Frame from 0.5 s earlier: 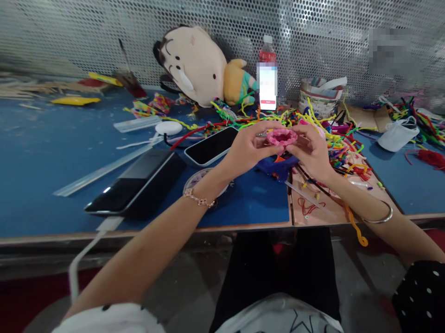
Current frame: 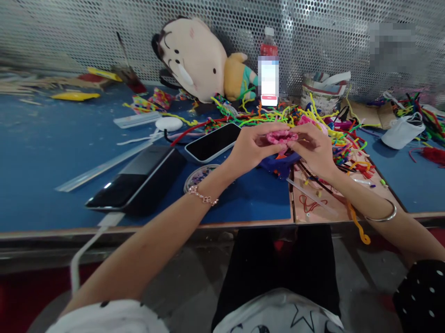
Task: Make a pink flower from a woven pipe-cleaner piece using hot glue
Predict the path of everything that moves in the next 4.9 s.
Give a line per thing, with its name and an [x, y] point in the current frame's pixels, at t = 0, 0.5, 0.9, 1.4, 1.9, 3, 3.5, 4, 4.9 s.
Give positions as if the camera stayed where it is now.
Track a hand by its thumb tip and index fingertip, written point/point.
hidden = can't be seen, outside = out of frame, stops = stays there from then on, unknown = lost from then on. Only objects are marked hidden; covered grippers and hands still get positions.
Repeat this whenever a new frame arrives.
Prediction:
left hand: [290, 147]/[291, 129] [291, 147]/[292, 134] [289, 146]/[292, 132] [287, 141]/[289, 127] [290, 145]/[287, 132] [290, 147]/[287, 134] [288, 141]/[278, 127] [286, 139]/[277, 135] [290, 143]/[285, 132]

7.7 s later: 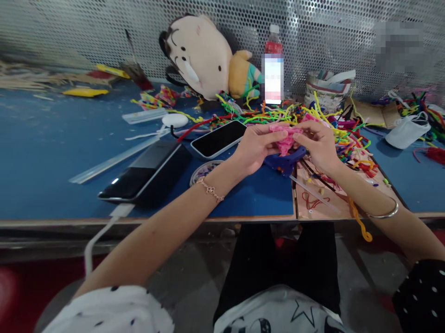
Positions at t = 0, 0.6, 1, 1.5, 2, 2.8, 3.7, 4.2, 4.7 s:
pink woven pipe-cleaner piece: [286, 136] [289, 132] [290, 133] [287, 135] [286, 136] [286, 135] [286, 134] [292, 128] [296, 125]
left hand: [289, 133]/[289, 127] [290, 139]/[291, 122] [290, 133]/[293, 122] [291, 139]/[289, 128] [290, 140]/[290, 128] [293, 141]/[291, 128] [292, 141]/[290, 127] [286, 142]/[284, 101] [183, 155]/[143, 135]
right hand: [288, 135]/[291, 132] [295, 131]/[298, 129] [294, 131]/[297, 129] [291, 136]/[291, 134] [293, 137]/[291, 134] [292, 137]/[292, 135] [292, 138]/[293, 134] [298, 130]/[300, 128] [302, 126]/[305, 124]

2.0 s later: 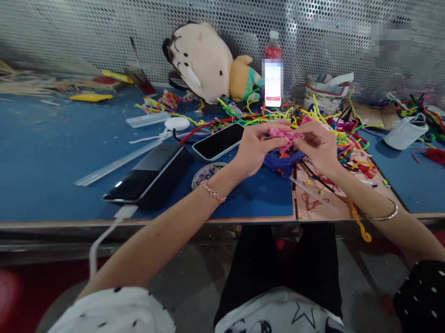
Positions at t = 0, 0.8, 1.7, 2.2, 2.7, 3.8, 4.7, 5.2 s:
smartphone in light blue case: [220, 142] [220, 142] [220, 142] [220, 142] [220, 142] [233, 138] [157, 142] [156, 142]
pink woven pipe-cleaner piece: [285, 138] [285, 137] [285, 136] [291, 131] [295, 127] [299, 125] [294, 129] [292, 132]
black power bank with white cable: [148, 174] [148, 174] [148, 174] [148, 174] [155, 169] [161, 156] stops
left hand: [290, 142]/[289, 131] [292, 143]/[290, 131] [292, 143]/[289, 129] [286, 144]/[283, 105] [185, 158]/[146, 139] [242, 147]/[232, 122] [162, 148]/[155, 124] [226, 143]/[224, 112]
right hand: [292, 139]/[290, 136] [291, 139]/[292, 137] [291, 140]/[292, 136] [297, 133]/[299, 130] [301, 128]/[304, 127] [305, 128]/[308, 124] [299, 131]/[303, 128] [298, 134]/[300, 130]

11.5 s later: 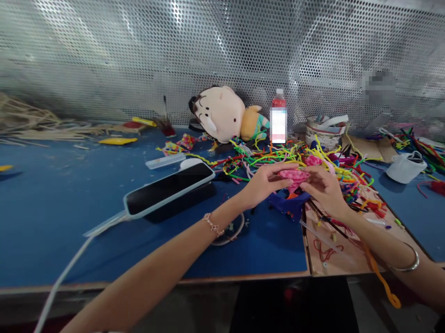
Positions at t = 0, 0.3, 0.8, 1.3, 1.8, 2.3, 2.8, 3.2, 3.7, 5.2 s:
pink woven pipe-cleaner piece: [294, 178] [294, 182] [295, 184] [295, 186] [295, 186] [296, 187] [296, 188] [296, 189] [299, 192] [305, 202]
left hand: [297, 183]/[300, 168] [297, 189]/[289, 177] [293, 187]/[295, 182] [292, 188]/[293, 185] [294, 188]/[293, 188] [295, 189]/[292, 186] [298, 191]/[291, 191] [297, 190]/[289, 189] [302, 186]/[294, 185] [298, 194]/[296, 193]
right hand: [298, 184]/[300, 173] [291, 191]/[291, 174] [295, 191]/[290, 175] [294, 191]/[293, 180] [294, 190]/[293, 182] [295, 190]/[293, 183] [295, 193]/[292, 183] [294, 192]/[291, 182] [297, 186]/[294, 182] [299, 193]/[298, 192]

